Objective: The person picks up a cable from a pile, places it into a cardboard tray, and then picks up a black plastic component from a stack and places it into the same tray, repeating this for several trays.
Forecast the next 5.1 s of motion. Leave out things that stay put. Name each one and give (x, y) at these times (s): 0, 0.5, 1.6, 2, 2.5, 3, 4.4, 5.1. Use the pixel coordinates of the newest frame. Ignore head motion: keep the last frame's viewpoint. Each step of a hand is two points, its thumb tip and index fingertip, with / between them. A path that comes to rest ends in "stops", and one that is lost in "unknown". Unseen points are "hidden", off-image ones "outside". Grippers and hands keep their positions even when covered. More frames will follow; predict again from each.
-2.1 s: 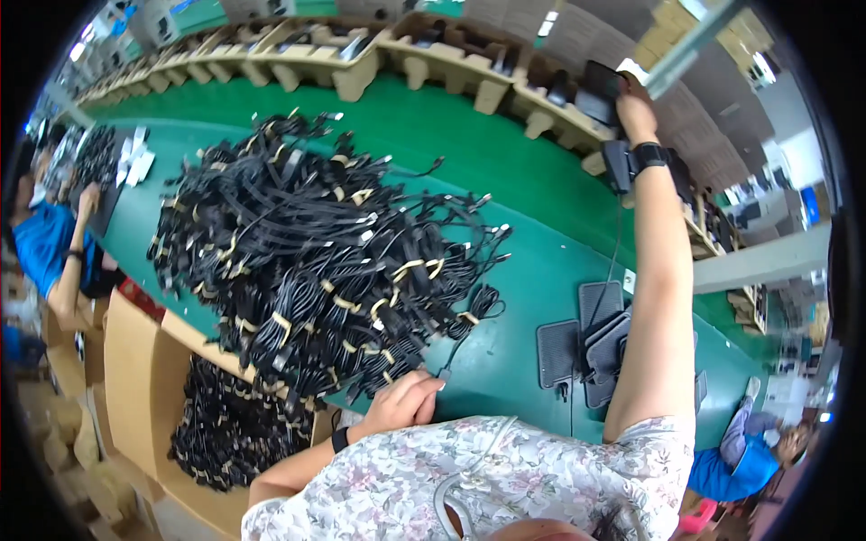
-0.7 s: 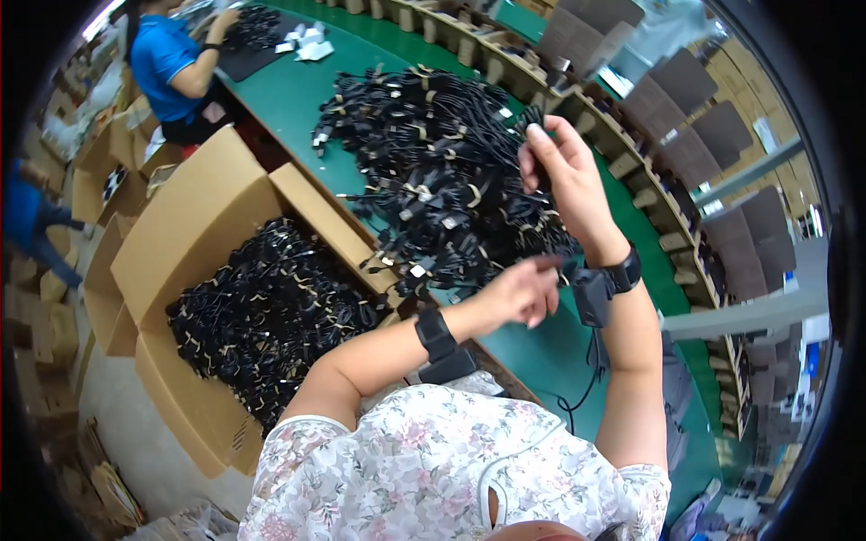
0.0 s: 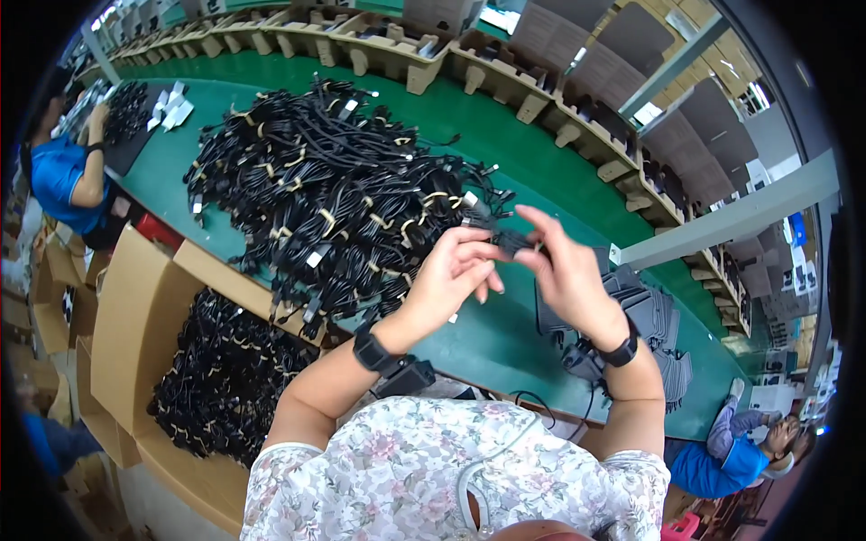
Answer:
coiled black cable: (507, 241) (600, 105) (596, 114) (602, 119) (612, 127) (612, 127) hidden hidden
black plastic plate: (548, 314) (548, 314) (548, 314) (548, 314) (548, 314) (548, 314) (554, 288) (526, 277)
left hand: (488, 264)/(494, 249) (425, 321)/(442, 311) (425, 337)/(438, 313) (422, 332)/(437, 310) (427, 330)/(440, 313) (421, 315)/(434, 308) (466, 308)/(481, 302) (512, 333)/(511, 319)
right hand: (527, 246)/(522, 217) (608, 94)/(613, 97) (591, 109)/(596, 108) (589, 107)/(593, 109) (515, 87)/(512, 60) (503, 120)/(498, 90) (515, 342)/(545, 296) (488, 284)/(502, 273)

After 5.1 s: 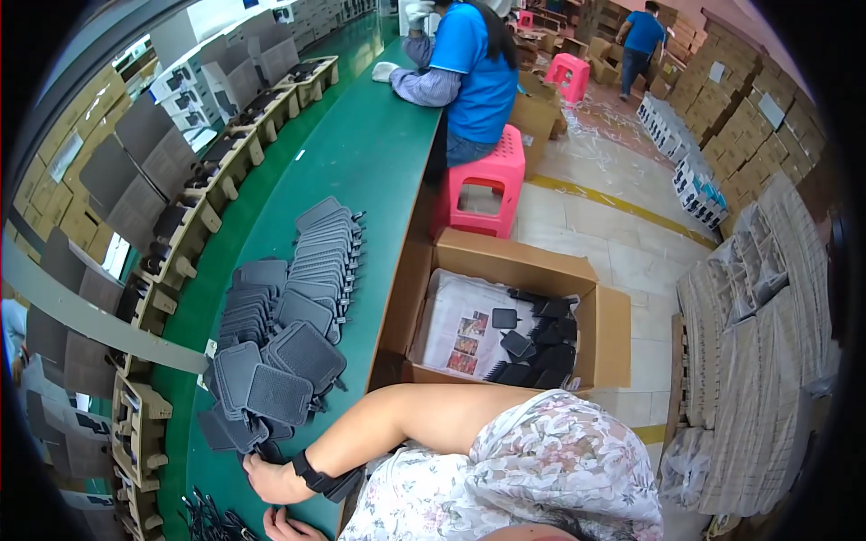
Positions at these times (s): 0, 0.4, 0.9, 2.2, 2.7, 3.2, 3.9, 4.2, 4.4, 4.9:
black plastic plate: (260, 453) (223, 462) (166, 471) (115, 479) stops
coiled black cable: hidden hidden hidden (208, 538) hidden hidden (164, 531) (211, 540) outside (119, 405)
left hand: (288, 518)/(281, 511) (291, 531)/(279, 525) (314, 540)/(301, 534) (315, 537)/(303, 533) outside/(248, 532) outside outside/(185, 538) outside/(218, 523) outside/(261, 538) outside
right hand: (275, 489)/(263, 474) (253, 480)/(242, 471) (165, 423)/(163, 412) outside/(213, 532) (176, 530)/(171, 521) (193, 536)/(184, 527) outside/(183, 540) outside/(204, 539) outside (117, 408)/(113, 399)

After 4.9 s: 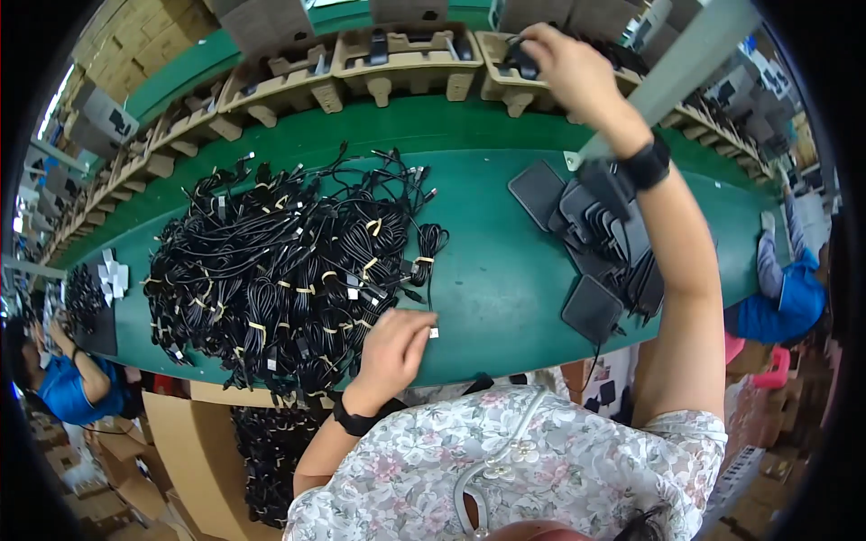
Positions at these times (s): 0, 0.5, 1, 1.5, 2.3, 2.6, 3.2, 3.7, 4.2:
black plastic plate: (582, 206) (582, 206) (582, 206) (581, 206) (530, 119) (495, 31) stops
coiled black cable: hidden hidden hidden hidden hidden hidden hidden (449, 182) (485, 217)
left hand: (423, 328)/(428, 317) (433, 342)/(441, 325) (430, 342)/(438, 324) (424, 330)/(431, 316) (442, 358)/(449, 341) (446, 359)/(451, 346) (452, 359)/(454, 345) (433, 342)/(432, 322) (482, 235)/(506, 220)
right hand: (522, 54)/(520, 46) (509, 44)/(521, 41) (516, 44)/(521, 39) (588, 217)/(595, 190) (556, 109)/(561, 89) (514, 3)/(515, 4) (393, 174)/(414, 166) (460, 179)/(470, 164) (504, 208)/(504, 208)

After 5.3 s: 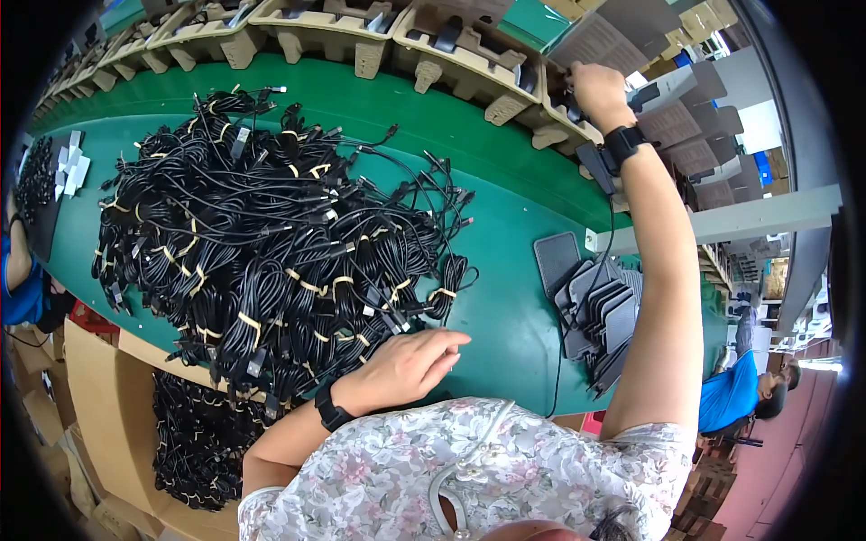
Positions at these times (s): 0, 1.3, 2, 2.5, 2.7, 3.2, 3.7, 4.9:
black plastic plate: (558, 261) (558, 261) (563, 176) (565, 63) (540, 60) hidden hidden (594, 101)
coiled black cable: hidden hidden hidden hidden hidden hidden (148, 176) (565, 244)
left hand: (451, 360)/(461, 341) (448, 348)/(459, 342) (446, 342)/(457, 337) (452, 356)/(463, 349) (454, 358)/(463, 349) (468, 353)/(475, 345) (466, 346)/(483, 340) (551, 267)/(546, 243)
right hand: (571, 78)/(578, 74) (567, 164)/(588, 147) (575, 168)/(578, 158) (579, 56)/(582, 66) (558, 47)/(567, 55) (484, 40)/(494, 35) (147, 169)/(151, 146) (574, 266)/(558, 233)

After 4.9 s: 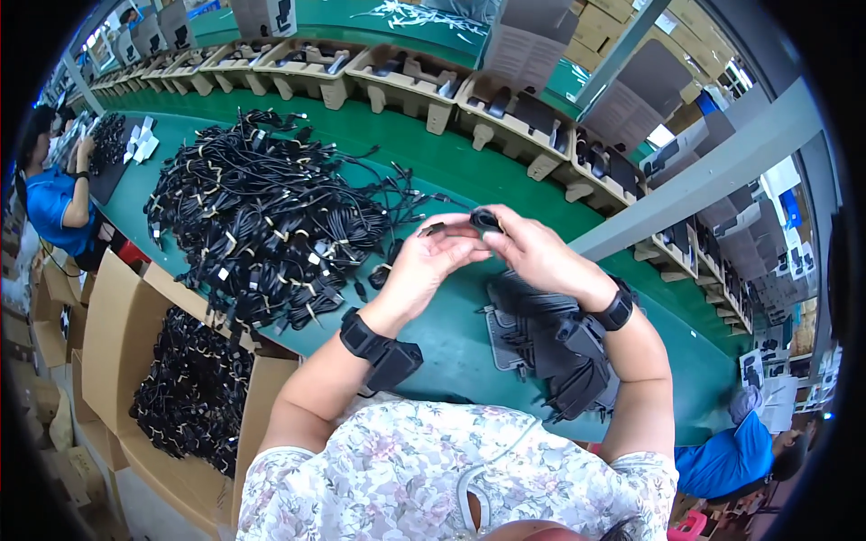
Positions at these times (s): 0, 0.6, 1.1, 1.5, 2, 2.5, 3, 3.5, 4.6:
coiled black cable: (480, 222) (517, 87) (520, 96) (522, 102) hidden hidden hidden hidden hidden
black plastic plate: hidden hidden hidden hidden (523, 293) (523, 293) (486, 282) (440, 214) (517, 103)
black plastic plate: hidden hidden hidden hidden hidden hidden hidden (436, 252) (466, 238)
left hand: (467, 242)/(467, 224) (448, 270)/(458, 257) (460, 283)/(471, 271) (460, 290)/(471, 274) (460, 284)/(471, 273) (457, 282)/(467, 275) (469, 281)/(460, 265) (433, 261)/(427, 240) (441, 314)/(456, 281)
right hand: (485, 238)/(474, 213) (522, 79)/(534, 79) (499, 92)/(509, 99) (510, 95)/(524, 110) (526, 99)/(533, 99) (532, 254)/(551, 230) (494, 259)/(506, 246) (440, 221)/(434, 214) (519, 86)/(534, 87)

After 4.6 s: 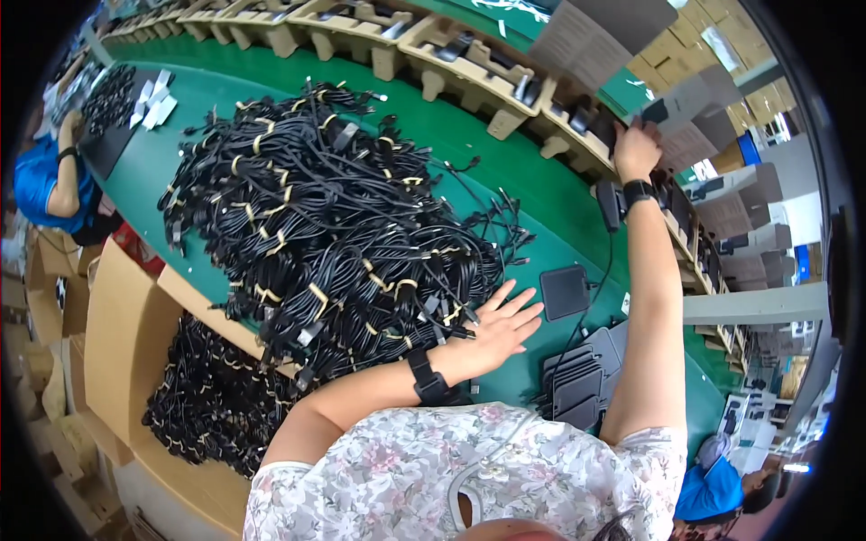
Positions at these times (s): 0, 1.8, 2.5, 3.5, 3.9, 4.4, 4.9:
black plastic plate: (609, 133) hidden (646, 169) stops
black plastic plate: (564, 291) (564, 291) (564, 291) (564, 291) (564, 291) (552, 258) (574, 101)
coiled black cable: hidden (624, 153) hidden (598, 122) (616, 143) (616, 143) hidden
left hand: (516, 351)/(535, 321) (498, 331)/(512, 317) (489, 339)/(509, 322) (484, 337)/(501, 329) (482, 331)/(495, 328) stops
right hand: (617, 118)/(631, 122) (617, 166)/(623, 153) (586, 93)/(590, 92) (592, 122)/(594, 120) (571, 232)/(581, 189) (552, 275)/(550, 240) (588, 92)/(591, 91)

